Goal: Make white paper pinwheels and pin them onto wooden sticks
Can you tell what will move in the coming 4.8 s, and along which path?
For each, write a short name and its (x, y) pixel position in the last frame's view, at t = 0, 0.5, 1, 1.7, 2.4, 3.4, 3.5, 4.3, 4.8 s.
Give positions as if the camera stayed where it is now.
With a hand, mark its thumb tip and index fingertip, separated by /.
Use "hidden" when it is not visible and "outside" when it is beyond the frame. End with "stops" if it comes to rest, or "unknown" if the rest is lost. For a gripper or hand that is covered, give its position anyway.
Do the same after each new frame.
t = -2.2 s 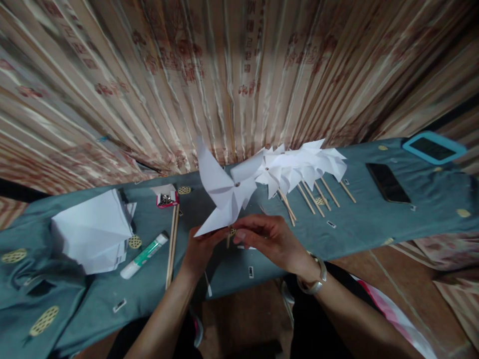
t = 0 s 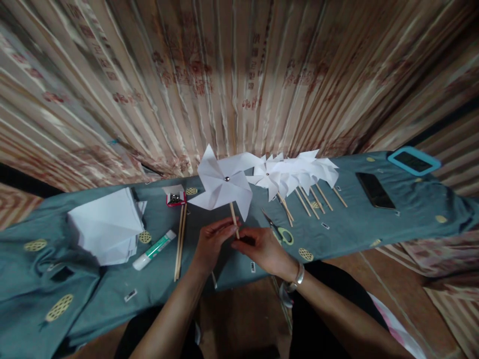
white paper pinwheel on a wooden stick: (227, 182) (238, 191) (236, 191) (220, 186) (269, 160) (329, 169) (328, 171) stops
left hand: (238, 227)/(237, 219) (245, 237)/(243, 230) (244, 233)/(243, 228) (241, 228)/(239, 222) (234, 232)/(231, 220) (233, 236)/(229, 224) (232, 238)/(230, 226) (234, 269)/(239, 264) unknown
right hand: (232, 243)/(233, 247) (255, 205)/(254, 203) (242, 219)/(245, 226) (235, 242)/(236, 240) (280, 211)/(284, 218) (336, 198)/(340, 193) (334, 197)/(337, 197) unknown

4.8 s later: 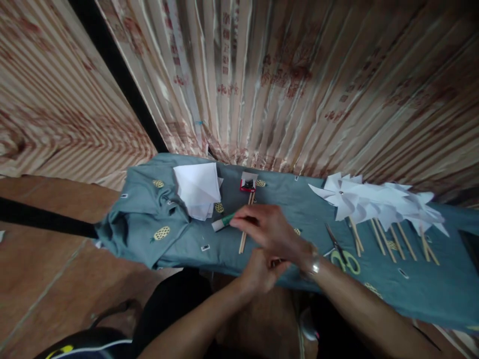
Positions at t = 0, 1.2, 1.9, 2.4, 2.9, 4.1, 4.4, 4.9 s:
square sheet of white paper: (197, 186) (198, 187) (303, 252) (305, 242) (295, 237) (294, 236) (294, 236) (299, 239)
right hand: (231, 222)/(232, 227) (217, 201)/(217, 204) (334, 270)/(321, 264) (319, 251)/(315, 239) (311, 239)/(308, 229) (310, 235)/(306, 228) (307, 239)/(306, 226) (323, 258)/(325, 238)

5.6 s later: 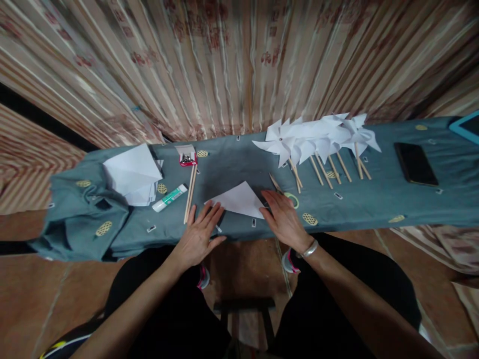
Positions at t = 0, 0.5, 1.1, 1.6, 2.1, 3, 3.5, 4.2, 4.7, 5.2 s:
square sheet of white paper: (239, 201) (244, 202) (237, 209) (243, 211) (234, 206) (228, 206) (228, 203) (231, 203) (233, 204) (235, 204)
left hand: (225, 236)/(224, 209) (231, 219)/(228, 199) (229, 225)/(231, 209) (233, 224)/(240, 216) (232, 226)/(238, 219) (229, 226)/(224, 203) (230, 222)/(224, 203) (230, 223)/(224, 203) (229, 216)/(224, 203) (232, 217)/(225, 197)
right hand: (262, 208)/(261, 194) (257, 218)/(255, 205) (257, 234)/(247, 226) (259, 231)/(248, 228) (238, 205)/(235, 206) (225, 198)/(226, 199) (225, 207)/(226, 192) (242, 215)/(233, 215) (245, 211)/(237, 203) (244, 210)/(238, 195)

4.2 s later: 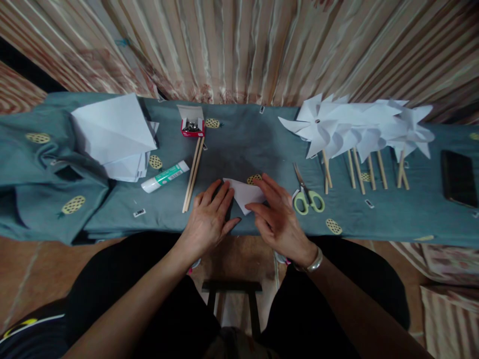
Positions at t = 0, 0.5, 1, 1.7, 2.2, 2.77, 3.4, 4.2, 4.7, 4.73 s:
square sheet of white paper: (245, 194) (246, 195) (250, 196) (254, 203) (250, 194) (248, 192) (248, 191) (251, 192) stops
left hand: (239, 217)/(234, 191) (239, 209)/(235, 191) (243, 211)/(237, 185) (245, 218)/(246, 214) (245, 213)/(245, 213) (241, 212)/(245, 192) (241, 210)/(244, 192) (243, 210)/(243, 193) (244, 202)/(244, 193) (244, 203)/(244, 193)
right hand: (260, 212)/(247, 211) (263, 207)/(253, 195) (261, 206)/(256, 186) (269, 216)/(260, 217) (260, 207)/(258, 208) (252, 193)/(253, 192) (252, 192)/(253, 189) (279, 195)/(284, 173) stops

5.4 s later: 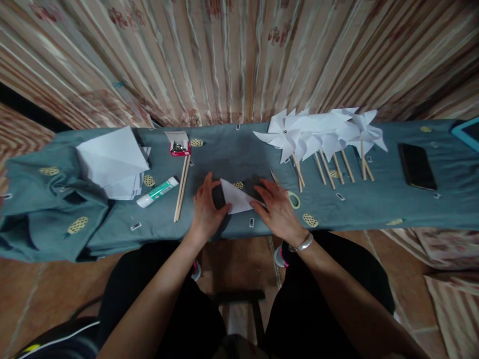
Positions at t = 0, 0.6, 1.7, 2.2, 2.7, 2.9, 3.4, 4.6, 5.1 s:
square sheet of white paper: (236, 198) (235, 195) (234, 199) (238, 190) (241, 197) (242, 198) (245, 194) (233, 188) (233, 190)
left hand: (228, 204)/(214, 172) (230, 195)/(212, 168) (235, 186)/(232, 189) (235, 191)/(227, 180) (233, 193)/(230, 182) (233, 194)/(229, 186) (224, 191)/(229, 199) (207, 192)/(205, 198) (212, 192)/(214, 178)
right hand: (252, 201)/(253, 188) (247, 205)/(242, 194) (248, 204)/(245, 196) (250, 197)/(250, 193) (248, 195)/(244, 198) (248, 196)/(244, 199) (255, 187)/(256, 192) (252, 163)/(248, 170) (249, 175)/(245, 162)

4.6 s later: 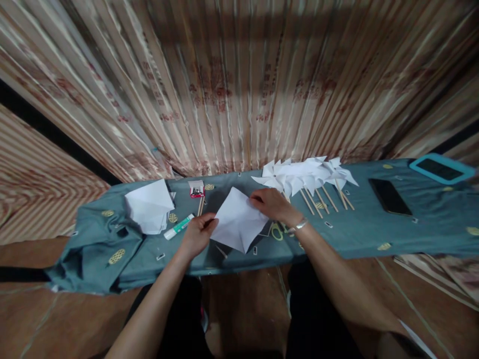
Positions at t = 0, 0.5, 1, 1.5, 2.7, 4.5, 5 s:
square sheet of white paper: (239, 219) (240, 222) (239, 203) (236, 205) (217, 186) (225, 190) (225, 191)
scissors with light green handles: (278, 227) (278, 227) (278, 227) (278, 227) (267, 218) (251, 225) (252, 227)
left hand: (222, 222)/(220, 227) (224, 224)/(225, 212) (226, 213)/(221, 203) (242, 216)/(239, 211) (225, 196)/(216, 188) (229, 203)/(222, 194) (229, 203)/(223, 193)
right hand: (252, 200)/(250, 206) (252, 210)/(249, 200) (255, 200)/(260, 190) (251, 203)/(256, 190) (274, 224)/(267, 218) (250, 235)/(247, 230) (250, 236)/(247, 230)

